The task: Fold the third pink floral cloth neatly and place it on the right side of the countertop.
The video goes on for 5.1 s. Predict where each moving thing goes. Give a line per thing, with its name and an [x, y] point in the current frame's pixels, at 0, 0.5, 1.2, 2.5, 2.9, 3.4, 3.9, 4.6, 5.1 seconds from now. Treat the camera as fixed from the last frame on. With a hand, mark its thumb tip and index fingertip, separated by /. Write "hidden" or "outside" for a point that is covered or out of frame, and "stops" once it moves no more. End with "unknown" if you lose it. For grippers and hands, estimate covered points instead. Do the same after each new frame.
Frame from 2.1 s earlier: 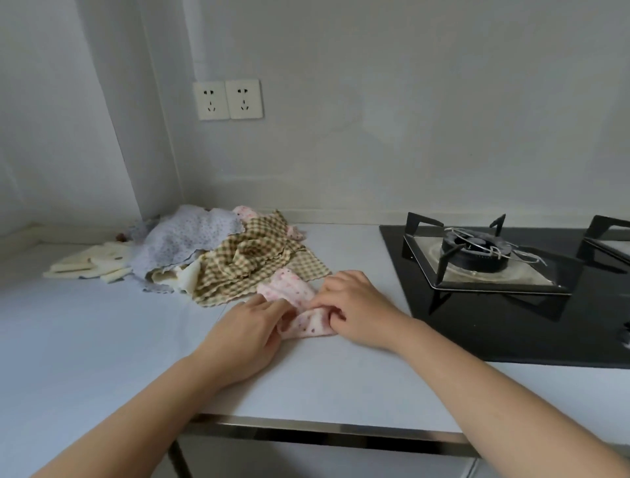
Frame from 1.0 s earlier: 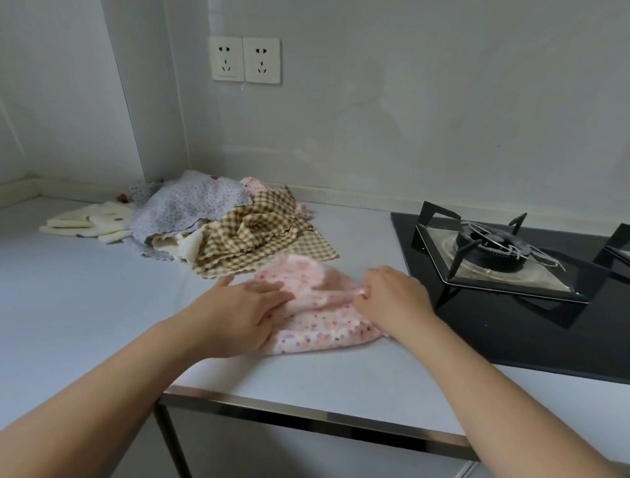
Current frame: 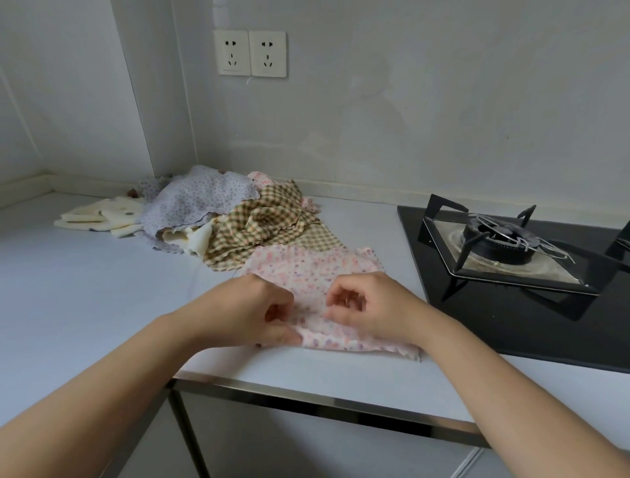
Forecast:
pink floral cloth: [313, 298] [313, 291] [325, 298] [328, 310] [341, 307] [326, 323] [324, 323] [330, 319] [321, 316]
left hand: [302, 341]/[272, 321] [271, 322]/[251, 315] [255, 284]/[250, 303] [296, 284]/[295, 285] [324, 324]/[324, 307] [277, 293]/[272, 279] [259, 299]/[256, 290] [259, 276]/[273, 268] [308, 332]/[308, 291]
right hand: [323, 312]/[330, 310] [365, 293]/[358, 299] [376, 279]/[373, 276] [356, 265]/[347, 262] [359, 280]/[342, 266] [370, 281]/[369, 284] [375, 300]/[378, 293] [379, 273]/[369, 263] [342, 317]/[337, 279]

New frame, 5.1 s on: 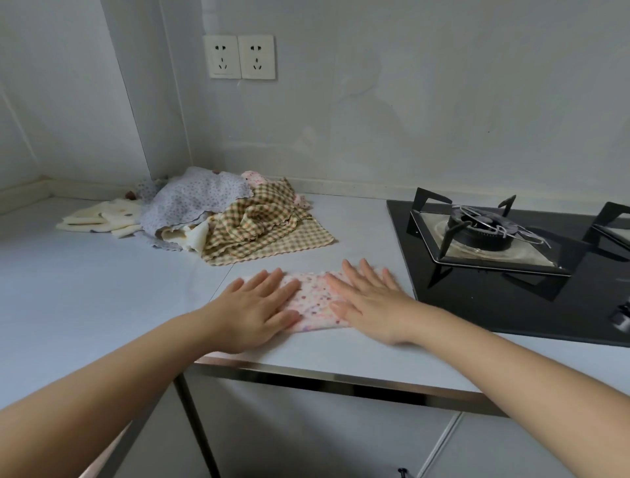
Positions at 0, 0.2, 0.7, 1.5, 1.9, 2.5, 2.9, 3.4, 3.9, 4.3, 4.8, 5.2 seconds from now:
pink floral cloth: [313, 303] [323, 319] [331, 336] [346, 308] [372, 318] [353, 296] [345, 292] [351, 241] [371, 64] outside outside outside
left hand: [300, 314]/[301, 281] [304, 304]/[299, 288] [297, 384]/[317, 356] [293, 288]/[295, 287] [352, 311]/[345, 300] [354, 325]/[336, 303] [309, 289]/[323, 281] [323, 243]/[328, 234] [334, 81]/[340, 62] outside/[393, 14] outside outside
right hand: [333, 303]/[328, 269] [358, 276]/[339, 252] [352, 388]/[330, 326] [368, 291]/[372, 305] [397, 276]/[387, 276] [392, 309]/[368, 300] [360, 304]/[350, 298] [355, 230]/[361, 237] [376, 78]/[376, 91] outside/[451, 1] outside outside

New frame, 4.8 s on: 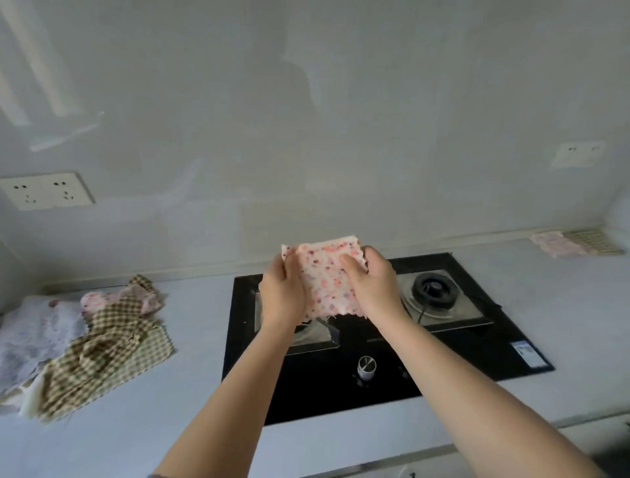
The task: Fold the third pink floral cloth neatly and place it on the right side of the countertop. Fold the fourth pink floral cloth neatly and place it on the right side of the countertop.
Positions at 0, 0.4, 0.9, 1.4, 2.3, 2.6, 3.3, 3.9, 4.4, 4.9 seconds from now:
pink floral cloth: [326, 278] [456, 263] [557, 244] [580, 235] [565, 237] [600, 225] hidden hidden hidden hidden
pink floral cloth: [103, 301] [103, 301] [103, 301] [103, 301] [103, 301] [103, 301] [103, 301] [103, 301] [128, 293] [116, 254]
left hand: [287, 248]/[302, 262] [417, 251]/[425, 265] [521, 234]/[522, 245] [554, 237]/[561, 243] [554, 247]/[535, 238] [557, 260]/[538, 257] [349, 371]/[344, 357] [142, 367]/[144, 358] [100, 296]/[103, 292] [94, 250]/[92, 246]
right hand: [342, 253]/[348, 266] [467, 245]/[470, 260] [562, 237]/[558, 250] [580, 232]/[583, 239] [569, 242]/[562, 239] [563, 252]/[556, 239] [387, 329]/[374, 309] [188, 321]/[182, 314] [149, 296]/[153, 295] [146, 258]/[147, 254]

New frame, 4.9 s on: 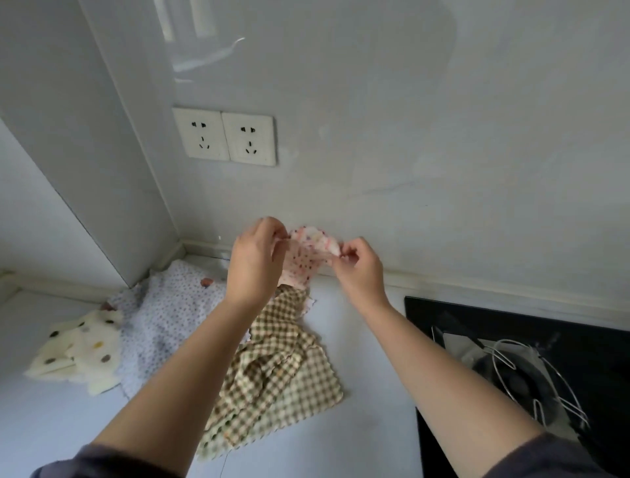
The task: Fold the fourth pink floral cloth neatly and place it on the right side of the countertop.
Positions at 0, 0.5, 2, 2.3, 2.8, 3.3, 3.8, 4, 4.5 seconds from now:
pink floral cloth: [307, 253] [325, 340] outside outside [299, 475] outside outside outside outside
left hand: [282, 242]/[282, 236] [302, 330]/[301, 332] outside/[299, 463] [285, 477]/[271, 470] [263, 477]/[243, 473] [250, 462]/outside [245, 442]/[238, 460] [248, 438]/[241, 448] outside/[303, 457]
right hand: [334, 262]/[341, 260] [351, 335]/[347, 331] outside outside/[320, 472] outside/[332, 471] outside/[371, 473] [382, 466]/outside [384, 457]/outside outside/[339, 442]

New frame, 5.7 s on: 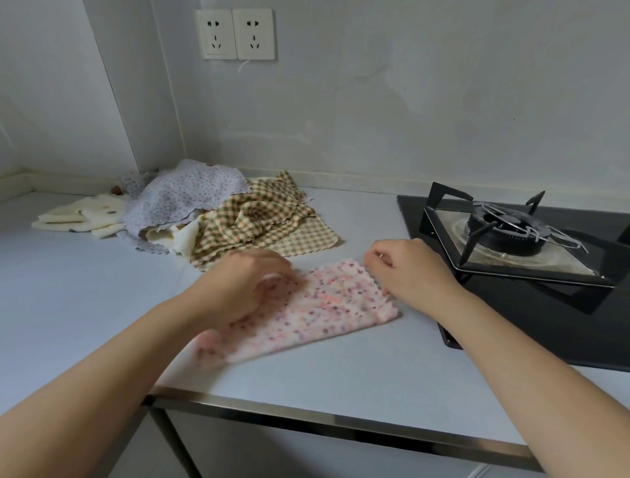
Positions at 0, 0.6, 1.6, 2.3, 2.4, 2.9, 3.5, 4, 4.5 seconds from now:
pink floral cloth: [305, 310] [300, 319] [302, 318] [301, 320] [307, 316] [328, 280] [319, 264] [316, 291] [325, 332]
left hand: [264, 288]/[293, 278] [292, 281]/[295, 264] [315, 279]/[318, 246] [338, 265]/[338, 264] [333, 266]/[329, 266] [258, 274]/[250, 271] [235, 225]/[231, 243] [308, 290]/[304, 259] [276, 255]/[260, 249]
right hand: [371, 254]/[372, 269] [345, 288]/[349, 280] [346, 273]/[354, 274] [344, 262]/[344, 260] [352, 253]/[355, 266] [405, 216]/[395, 232] [396, 225]/[386, 236] [331, 294]/[334, 260] [364, 265]/[349, 252]

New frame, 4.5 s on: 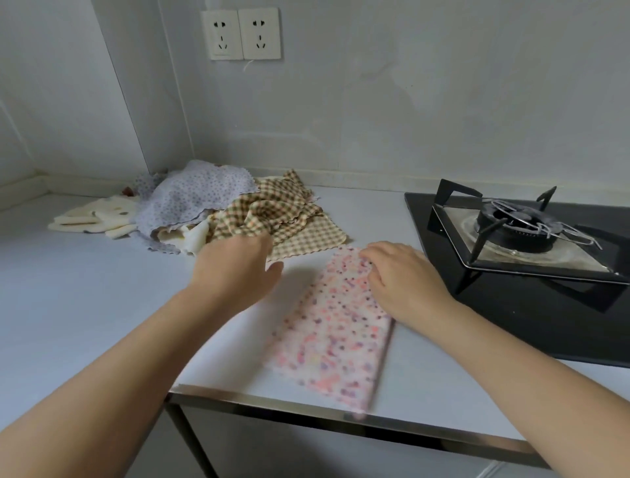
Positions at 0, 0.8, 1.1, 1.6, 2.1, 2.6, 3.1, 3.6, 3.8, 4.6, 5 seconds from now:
pink floral cloth: [335, 330] [319, 305] [327, 288] [328, 280] [345, 299] [343, 277] [332, 271] [328, 270] [327, 271] [337, 260] [335, 256]
left hand: [285, 254]/[269, 248] [289, 266]/[295, 278] [302, 311]/[308, 259] [309, 244]/[300, 280] [342, 288]/[331, 272] [331, 302]/[338, 286] [324, 283]/[321, 275] [314, 303]/[320, 285] [314, 297]/[324, 283] [306, 269]/[305, 268] [297, 242]/[286, 234]
right hand: [373, 264]/[357, 251] [343, 287]/[322, 279] [358, 257]/[333, 257] [350, 260]/[345, 265] [377, 263]/[360, 248] [382, 296]/[346, 275] [344, 299]/[330, 264] [355, 279]/[352, 276] [347, 287]/[341, 285] [371, 256]/[371, 258] [376, 235]/[389, 227]

